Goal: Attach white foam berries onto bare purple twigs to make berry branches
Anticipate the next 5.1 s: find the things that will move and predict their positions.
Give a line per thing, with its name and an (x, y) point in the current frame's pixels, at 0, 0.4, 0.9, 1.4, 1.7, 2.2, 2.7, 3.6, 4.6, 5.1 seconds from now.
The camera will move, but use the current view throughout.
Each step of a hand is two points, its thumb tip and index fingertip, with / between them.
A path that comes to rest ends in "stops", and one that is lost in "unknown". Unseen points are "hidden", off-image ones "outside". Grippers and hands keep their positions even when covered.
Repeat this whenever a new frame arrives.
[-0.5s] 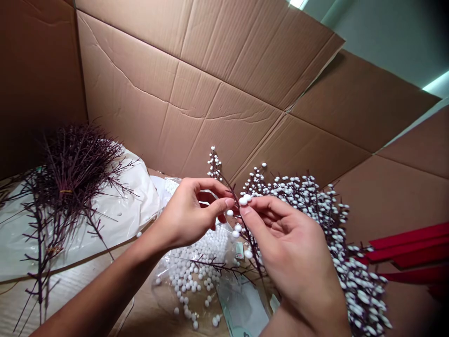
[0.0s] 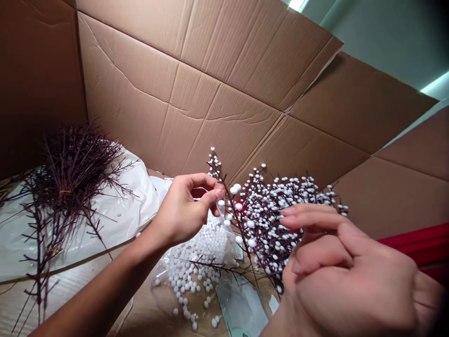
purple twig with white berries: (239, 223) (238, 225) (242, 226) (249, 234) (269, 230) (311, 252) (301, 249) (281, 245) (273, 230) (269, 234)
left hand: (230, 192)/(224, 198) (231, 192)/(226, 199) (250, 200)/(235, 207) (254, 204)/(245, 204) (215, 249)/(222, 257) (200, 280)/(209, 282) (203, 275)/(206, 280) (272, 215)/(269, 201) (277, 217)/(267, 207) (274, 217)/(268, 207)

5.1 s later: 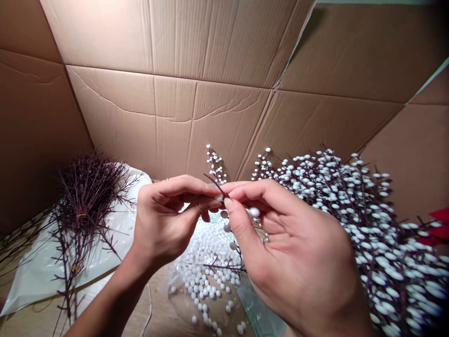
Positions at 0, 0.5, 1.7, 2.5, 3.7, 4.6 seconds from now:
purple twig with white berries: (235, 225) (235, 228) (217, 214) (220, 228) (222, 200) (234, 212)
white foam berry: (219, 198) (218, 196) (207, 204) (209, 200) (219, 193) (236, 189)
left hand: (233, 206)/(224, 197) (234, 203)/(222, 193) (212, 207)/(210, 202) (209, 196)/(214, 195) (216, 191)/(207, 191) (209, 282)/(216, 282)
right hand: (227, 206)/(223, 199) (223, 201)/(221, 197) (224, 207)/(211, 206) (224, 204)/(216, 203) (207, 200)/(212, 187) (229, 194)/(237, 190)

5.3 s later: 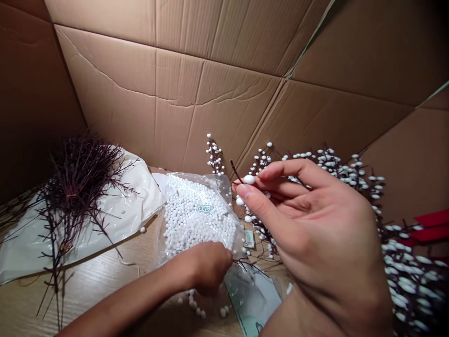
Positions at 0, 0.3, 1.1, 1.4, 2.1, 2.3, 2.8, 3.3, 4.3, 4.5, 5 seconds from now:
purple twig with white berries: (246, 198) (246, 202) (236, 204) (235, 204) (231, 205) (232, 206) (229, 205) (228, 205) (226, 196) (226, 197) (223, 203)
white foam berry: (249, 180) (248, 182) (237, 185) (236, 185) (232, 187) (233, 187) (229, 186) (228, 185) (232, 177) (231, 176) (226, 173)
white foam berry: hidden (216, 198) (214, 181) (213, 182) (212, 186) (212, 187) (212, 186) (212, 184) (213, 177) (212, 176) (211, 173)
left hand: (210, 291)/(218, 287) (224, 208)/(219, 207) (231, 193)/(220, 181) (233, 197)/(219, 183) (230, 192)/(216, 184) (232, 190)/(215, 185) (230, 188)/(216, 184) (229, 188)/(215, 185) (231, 184)/(217, 175) (232, 183)/(219, 173) (227, 181)/(217, 170)
right hand: (238, 186)/(257, 179) (236, 187)/(260, 179) (223, 191)/(245, 180) (222, 192)/(243, 183) (218, 192)/(241, 186) (218, 191)/(241, 187) (216, 189)/(238, 184) (215, 188)/(234, 181) (216, 185)/(235, 171) (216, 184)/(236, 170) (210, 186)/(220, 186)

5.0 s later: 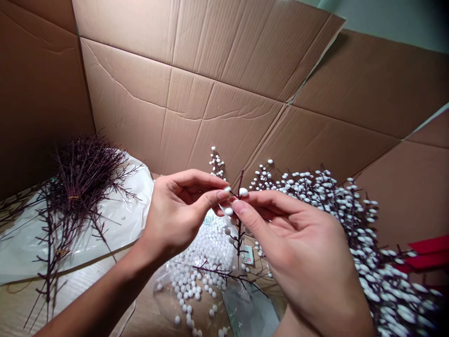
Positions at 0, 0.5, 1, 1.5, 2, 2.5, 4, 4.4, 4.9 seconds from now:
purple twig with white berries: (239, 220) (244, 221) (242, 222) (243, 227) (255, 230) (258, 252) (264, 245) (257, 253) (257, 252)
white foam berry: (243, 192) (244, 186) (245, 187) (245, 190) (263, 194) (256, 207) (261, 200) (253, 209) (253, 207)
white foam berry: (227, 190) (226, 189) (227, 189) (227, 192) (239, 194) (230, 207) (234, 201) (230, 208) (229, 210)
left hand: (243, 199)/(234, 188) (231, 192)/(231, 188) (236, 192)/(234, 188) (239, 195)/(233, 192) (245, 189)/(243, 189) (238, 212)/(237, 212) (235, 203)/(239, 199) (239, 208)/(237, 209) (236, 207)/(233, 211)
right hand: (227, 203)/(235, 203) (236, 195)/(238, 195) (238, 194)/(243, 195) (234, 200)/(241, 198) (246, 200)/(251, 196) (247, 215)/(246, 219) (250, 212)/(247, 213) (246, 217)/(241, 218) (244, 216)/(239, 217)

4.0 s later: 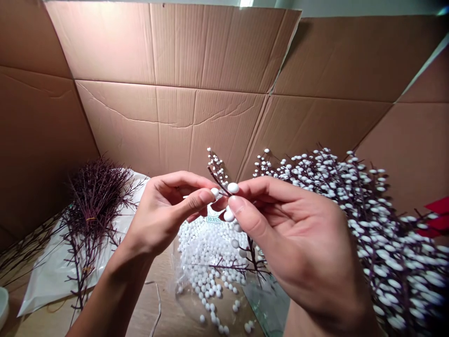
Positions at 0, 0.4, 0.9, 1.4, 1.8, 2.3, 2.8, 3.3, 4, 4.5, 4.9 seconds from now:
purple twig with white berries: (240, 223) (235, 229) (236, 229) (237, 229) (236, 229) (234, 226) (234, 220) (231, 224) (233, 220) stops
white foam berry: (233, 188) (228, 196) (229, 194) (229, 195) (228, 196) (226, 199) (227, 187) (228, 190) (230, 191) stops
white foam berry: (215, 193) (212, 199) (212, 201) (213, 201) (213, 202) (215, 200) (212, 192) (213, 198) (217, 197) stops
left hand: (217, 195)/(218, 190) (219, 198)/(217, 199) (217, 198)/(215, 201) (221, 199)/(216, 202) (222, 197)/(217, 201) (223, 197)/(215, 201) (218, 194)/(214, 193) (221, 207)/(215, 199) (227, 200)/(219, 200) (225, 196)/(220, 200) (229, 200)/(220, 203)

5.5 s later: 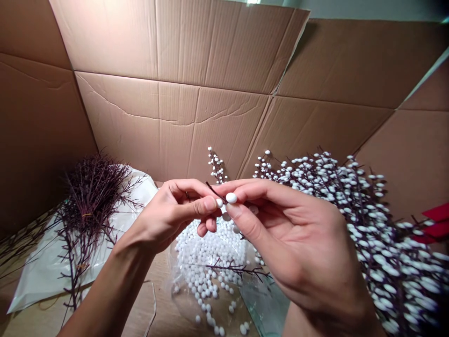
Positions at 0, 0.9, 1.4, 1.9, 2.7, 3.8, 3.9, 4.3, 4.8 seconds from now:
purple twig with white berries: (233, 213) (228, 214) (230, 215) (227, 213) (321, 200) (310, 212) (309, 212) (310, 213) (411, 215)
white foam berry: (231, 198) (225, 203) (228, 203) (227, 188) hidden hidden hidden hidden hidden
white foam berry: (219, 202) (215, 211) (217, 210) (217, 194) hidden hidden hidden hidden hidden
left hand: (226, 202)/(223, 205) (222, 210)/(221, 211) (224, 210)/(221, 212) (218, 193)/(217, 201) (215, 181)/(211, 192) (219, 186)/(215, 200) (221, 188)/(215, 201) (224, 192)/(217, 203) (215, 185)/(210, 198)
right hand: (229, 209)/(224, 208) (223, 212)/(218, 213) (225, 210)/(222, 211) (221, 198)/(218, 192) (318, 178)/(319, 180) (309, 194)/(308, 196) (309, 194)/(307, 196) (309, 195)/(309, 197) (395, 202)/(412, 208)

